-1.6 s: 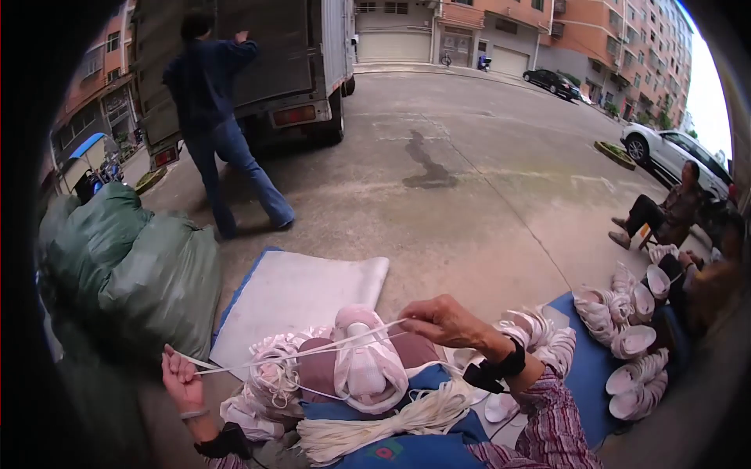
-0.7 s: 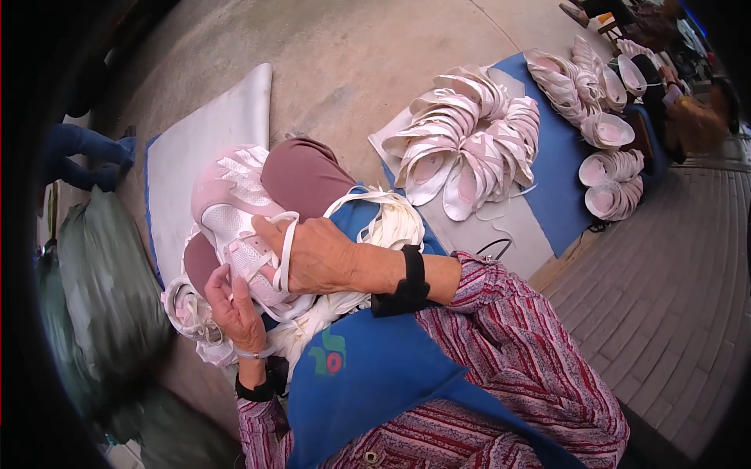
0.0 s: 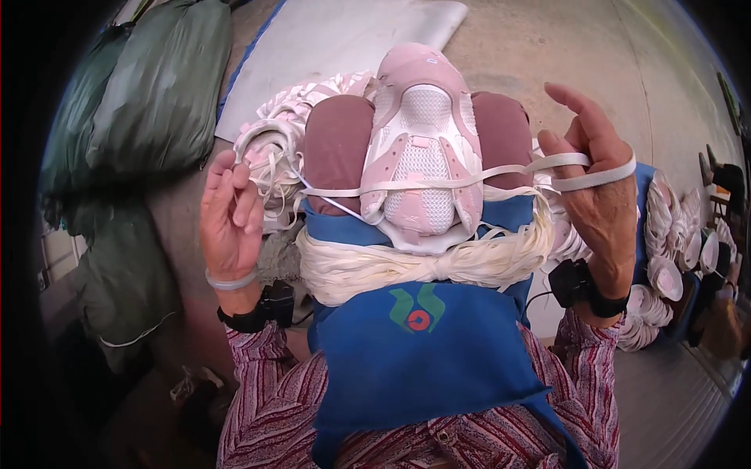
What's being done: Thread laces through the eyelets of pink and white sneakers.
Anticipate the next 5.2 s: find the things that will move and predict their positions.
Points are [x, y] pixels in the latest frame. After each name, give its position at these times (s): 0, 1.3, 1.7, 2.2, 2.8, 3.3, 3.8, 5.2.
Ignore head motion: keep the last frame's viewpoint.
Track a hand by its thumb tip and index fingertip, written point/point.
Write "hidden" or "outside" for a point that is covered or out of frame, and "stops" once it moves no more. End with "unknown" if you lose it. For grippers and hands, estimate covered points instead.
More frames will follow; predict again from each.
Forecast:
pink and white sneaker: [422, 147] [420, 132] [437, 134] [423, 137] [434, 143] [426, 148] [426, 148] [438, 150]
white shoelace: [422, 184] [403, 178] [433, 178] [450, 178] [426, 180] [405, 178] [400, 175] [438, 183]
left hand: [221, 176]/[234, 152] [379, 189]/[360, 189] [380, 175]/[367, 173] [414, 230]/[448, 176] [397, 199]/[382, 169] [240, 159]/[254, 137] [313, 146]/[329, 138] [429, 148]/[429, 137]
right hand: [541, 147]/[543, 111] [435, 190]/[438, 171] [502, 167]/[501, 158] [460, 197]/[467, 164] [473, 194]/[477, 163] [483, 156]/[479, 144] [465, 152]/[461, 139] [459, 150]/[466, 144]

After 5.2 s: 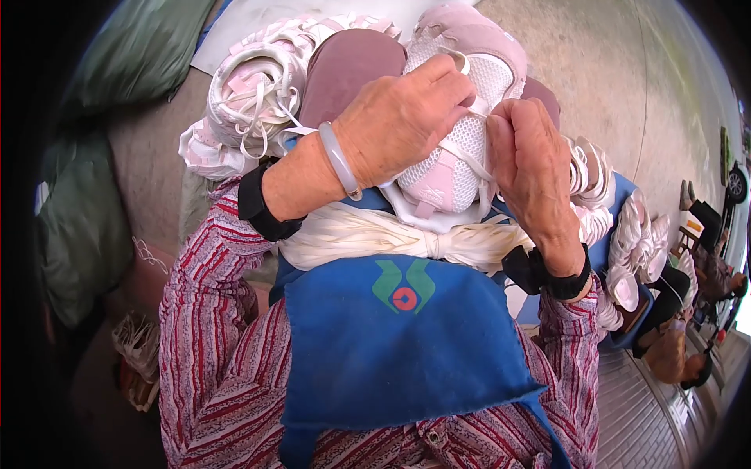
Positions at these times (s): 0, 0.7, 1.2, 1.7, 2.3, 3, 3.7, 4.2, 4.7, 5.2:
pink and white sneaker: [464, 117] [461, 122] [462, 121] [459, 116] [458, 91] [464, 85] [463, 88] [471, 88] [468, 126] [473, 112]
white shoelace: [460, 152] [455, 154] [456, 154] [454, 155] [451, 123] hidden hidden hidden hidden [456, 131]
left hand: [458, 113]/[464, 101] [456, 112]/[460, 102] [456, 110]/[461, 102] [446, 116]/[448, 99] [444, 112]/[446, 96] [461, 108]/[463, 71] [474, 97]/[467, 79] [459, 98]/[462, 81] [465, 103]/[462, 99] [455, 109]/[452, 96]
right hand: [490, 125]/[500, 120] [491, 128]/[499, 118] [489, 129]/[497, 121] [489, 137]/[489, 122] [483, 122]/[489, 125] [483, 118]/[494, 114] [466, 110]/[486, 107] [475, 112]/[488, 107] [476, 106]/[492, 110] [477, 108]/[487, 116]

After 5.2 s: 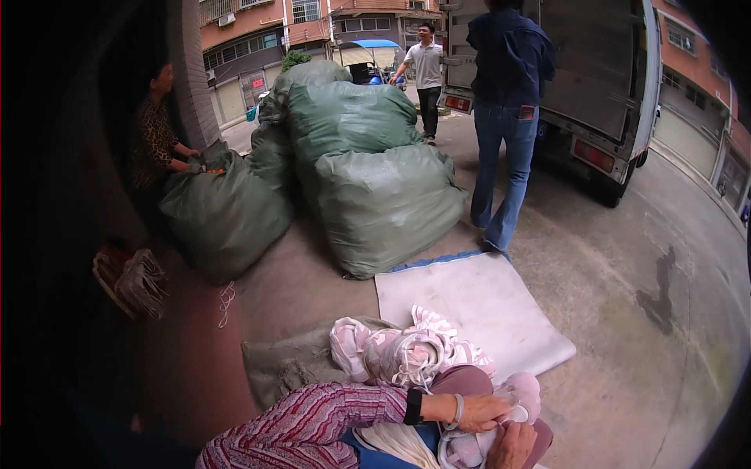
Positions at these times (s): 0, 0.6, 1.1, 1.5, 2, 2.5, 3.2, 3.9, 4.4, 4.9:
white shoelace: [487, 434] [475, 409] [449, 410] [469, 423] [491, 415] [492, 417] [502, 438] [492, 413] [450, 407] [499, 409]
left hand: [493, 425]/[496, 418] [476, 395]/[472, 390] [476, 379]/[481, 382] [467, 381]/[478, 375] [487, 409]/[493, 412] [488, 413]/[488, 421] [503, 413]/[516, 412] [423, 296]/[434, 303] [212, 175]/[210, 179] [488, 417]/[489, 419]
right hand: [503, 425]/[506, 431] [488, 421]/[494, 410] [486, 421]/[488, 415] [501, 440]/[492, 439] [493, 423]/[492, 418] [490, 421]/[493, 419] [504, 420]/[509, 408] [540, 416]/[544, 407] [485, 449]/[509, 432] [505, 432]/[516, 420]

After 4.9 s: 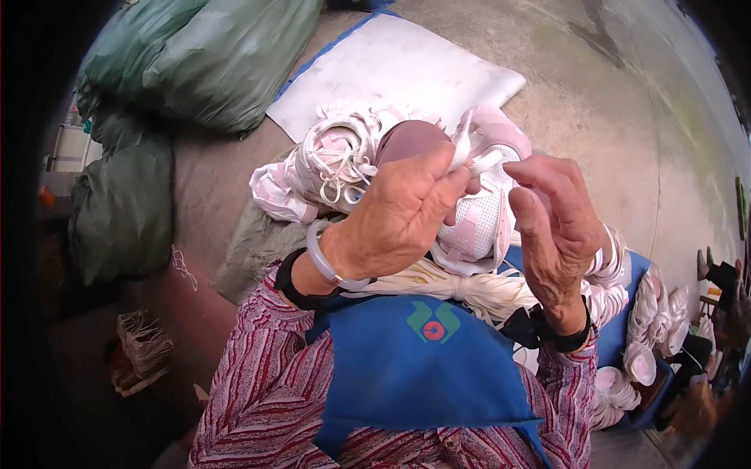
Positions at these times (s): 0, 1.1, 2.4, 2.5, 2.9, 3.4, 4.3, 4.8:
white shoelace: [475, 162] [481, 182] [483, 183] [484, 183] [485, 185] [484, 182] [489, 187] [490, 188]
left hand: [464, 179]/[468, 183] [291, 122]/[297, 101] [431, 181]/[438, 179] [432, 183]/[437, 182] [442, 181]/[445, 184] [451, 177]/[451, 175] [465, 167]/[462, 164] [471, 175]/[472, 170]
right hand: [506, 195]/[512, 169] [655, 244]/[661, 223] [532, 221]/[528, 222] [527, 224]/[524, 224] [509, 215]/[511, 210] [507, 197]/[510, 195] [515, 198]/[516, 206] [506, 199]/[510, 203]

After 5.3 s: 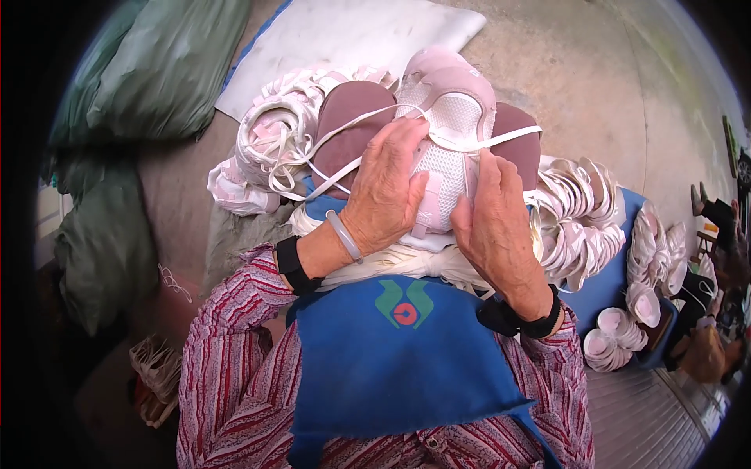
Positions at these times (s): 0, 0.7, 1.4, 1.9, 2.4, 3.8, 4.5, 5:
pink and white sneaker: [444, 147] [449, 137] [439, 130] [444, 141] [441, 117] [444, 114] [440, 110] [467, 145]
white shoelace: [452, 144] [466, 132] [447, 123] [415, 117] [367, 127] [367, 117] [354, 124] [400, 117]
left hand: [426, 174]/[427, 124] [461, 162]/[446, 127] [429, 145]/[425, 117] [434, 159]/[435, 119] [449, 160]/[448, 121] [433, 128]/[434, 113] [440, 155]/[442, 126] [442, 163]/[428, 127]
right hand: [466, 202]/[484, 153] [484, 169]/[489, 147] [476, 160]/[474, 134] [474, 172]/[465, 150] [435, 167]/[432, 153] [438, 128]/[451, 129] [443, 142]/[452, 144] [452, 194]/[454, 185]

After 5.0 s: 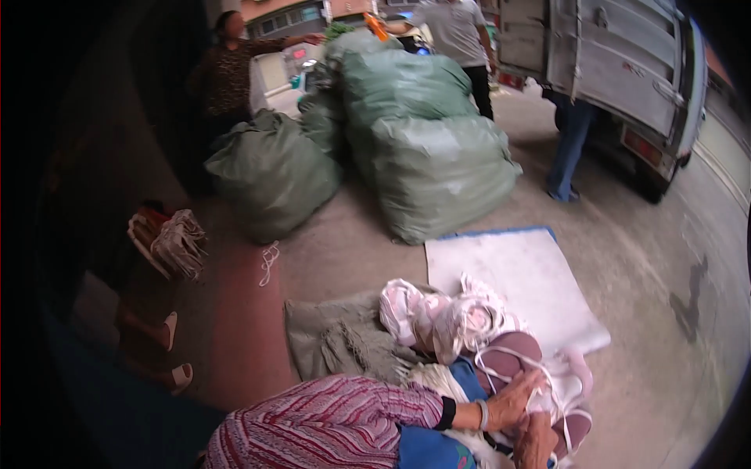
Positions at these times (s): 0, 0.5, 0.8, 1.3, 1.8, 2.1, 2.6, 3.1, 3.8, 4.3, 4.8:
white shoelace: [534, 366] [547, 373] [550, 371] [564, 422] [532, 411] [546, 414] [541, 411] [540, 400] [535, 416] [539, 426] [542, 357]
left hand: [529, 404]/[540, 381] [525, 393]/[538, 371] [526, 379]/[528, 374] [562, 399]/[548, 434] [530, 447]/[501, 467] outside [543, 399]/[519, 409] [538, 403]/[527, 414] [511, 441]/[504, 445] [507, 447]/[505, 454] [515, 306]/[510, 328]
right hand: [525, 420]/[529, 417] [530, 416]/[537, 412] [553, 399]/[553, 399] unknown

